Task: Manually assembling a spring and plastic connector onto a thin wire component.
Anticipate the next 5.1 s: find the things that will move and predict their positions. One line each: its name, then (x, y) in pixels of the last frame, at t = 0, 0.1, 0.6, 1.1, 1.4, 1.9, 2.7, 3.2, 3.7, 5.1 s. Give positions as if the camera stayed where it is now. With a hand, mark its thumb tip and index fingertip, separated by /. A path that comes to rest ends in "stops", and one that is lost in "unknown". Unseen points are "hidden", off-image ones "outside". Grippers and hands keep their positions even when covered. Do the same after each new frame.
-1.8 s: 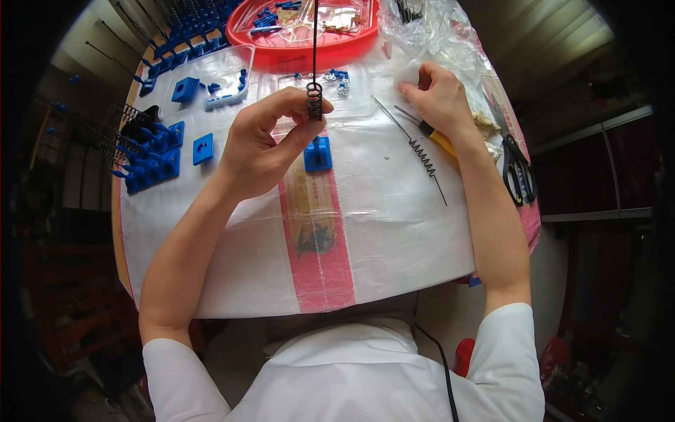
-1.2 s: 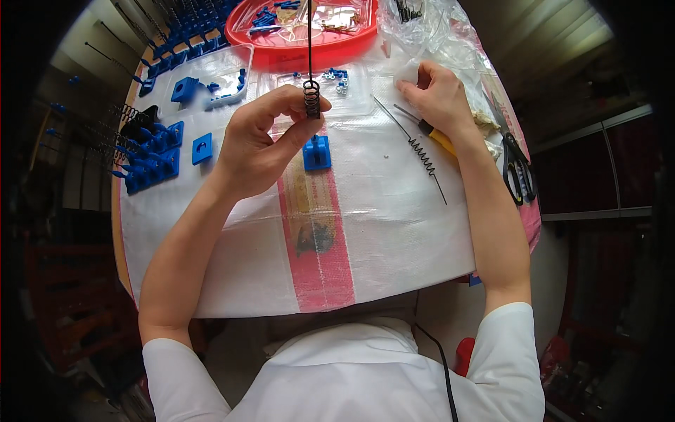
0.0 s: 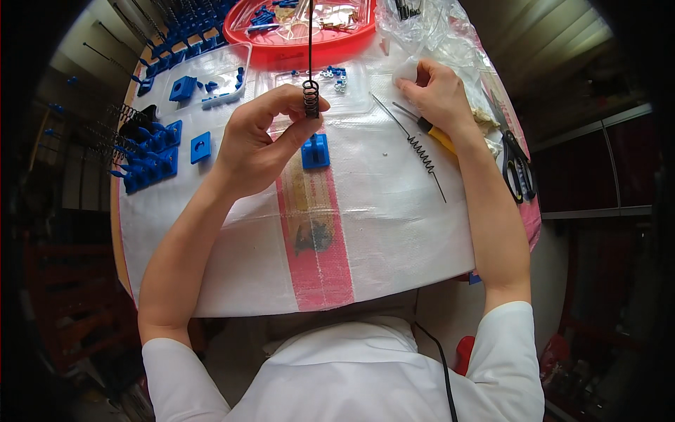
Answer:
white plastic glue bottle: (406, 72) (405, 71) (406, 72) (412, 67) (448, 48) (487, 127) (439, 184) (433, 178) stops
right hand: (401, 82)/(419, 83) (401, 82)/(418, 83) (401, 81)/(417, 82) (406, 78)/(419, 78) (436, 56)/(441, 52) (482, 141)/(475, 141) (444, 194)/(445, 194) (439, 188)/(440, 188) stops

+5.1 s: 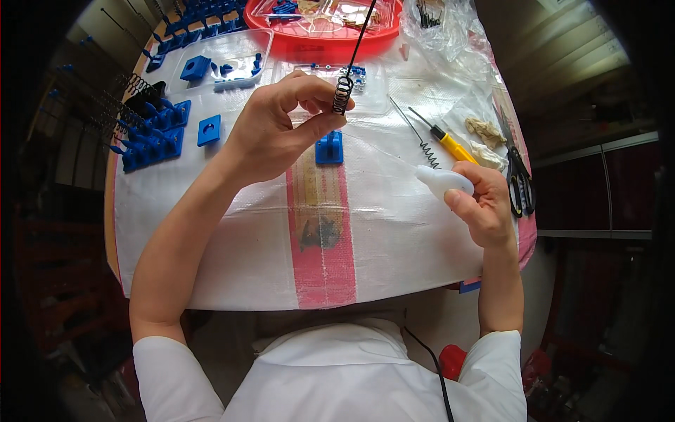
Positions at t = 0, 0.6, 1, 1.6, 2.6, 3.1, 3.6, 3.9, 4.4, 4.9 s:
white plastic glue bottle: (449, 184) (447, 183) (464, 186) (484, 92) (435, 81) stops
bare black coiled wire: (431, 157) (431, 157) (431, 157) (431, 157) (431, 157) (436, 152) (487, 191) (507, 94) (476, 149) (462, 150)
right hand: (450, 195)/(449, 195) (448, 194)/(447, 195) (470, 197)/(465, 194) (475, 104)/(469, 101) (460, 87)/(469, 78) (433, 155)/(446, 150) (481, 175)/(468, 147) (486, 106)/(469, 100) (430, 138)/(416, 135) (423, 142)/(410, 135)

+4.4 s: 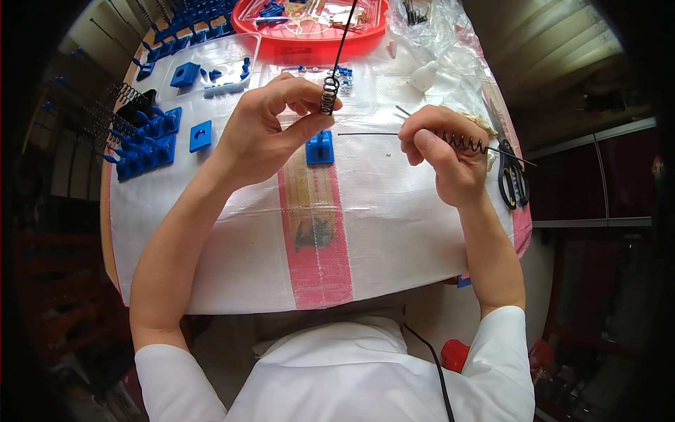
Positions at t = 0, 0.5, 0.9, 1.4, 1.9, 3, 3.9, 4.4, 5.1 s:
bare black coiled wire: (464, 143) (450, 144) (445, 145) (444, 144) (446, 146) (444, 143) (444, 146) (435, 155) (434, 168)
right hand: (418, 134)/(404, 131) (411, 138)/(398, 132) (405, 138)/(393, 134) (403, 139)/(391, 135) (404, 138)/(392, 136) (403, 135)/(391, 133) (403, 138)/(389, 138) (401, 146)/(385, 145) (402, 154)/(388, 151)

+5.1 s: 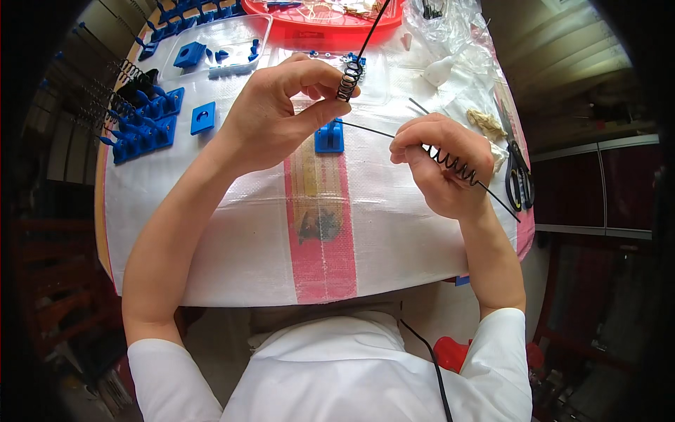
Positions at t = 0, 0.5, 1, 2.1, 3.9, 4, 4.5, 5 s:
bare black coiled wire: (452, 165) (458, 150) (466, 130) (457, 108) (457, 108) (459, 109) (461, 110) (463, 112)
right hand: (418, 147)/(404, 143) (415, 137)/(407, 136) (422, 118)/(409, 116) (424, 101)/(409, 102) (422, 101)/(408, 103) (425, 101)/(409, 102) (427, 102)/(412, 105) (426, 105)/(412, 108)

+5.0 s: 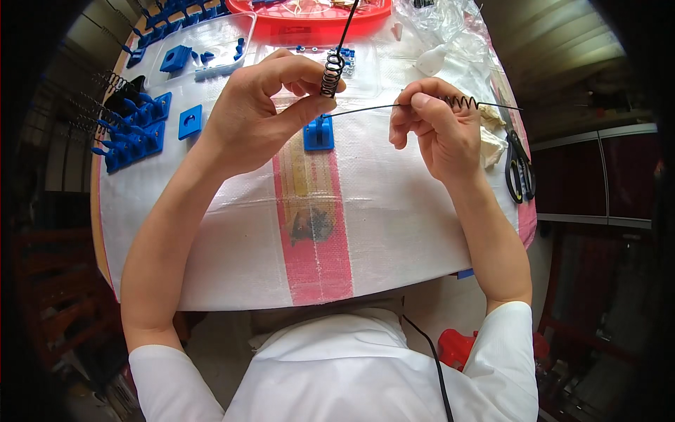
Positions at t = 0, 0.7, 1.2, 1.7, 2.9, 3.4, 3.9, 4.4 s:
bare black coiled wire: (457, 102) (457, 103) (455, 101) (458, 101) (457, 102) (458, 103) (457, 106) (478, 110)
right hand: (417, 96)/(402, 100) (420, 96)/(404, 99) (415, 95)/(401, 98) (416, 95)/(401, 98) (417, 95)/(402, 98) (418, 97)/(404, 100) (417, 98)/(402, 101) (445, 97)/(431, 95)

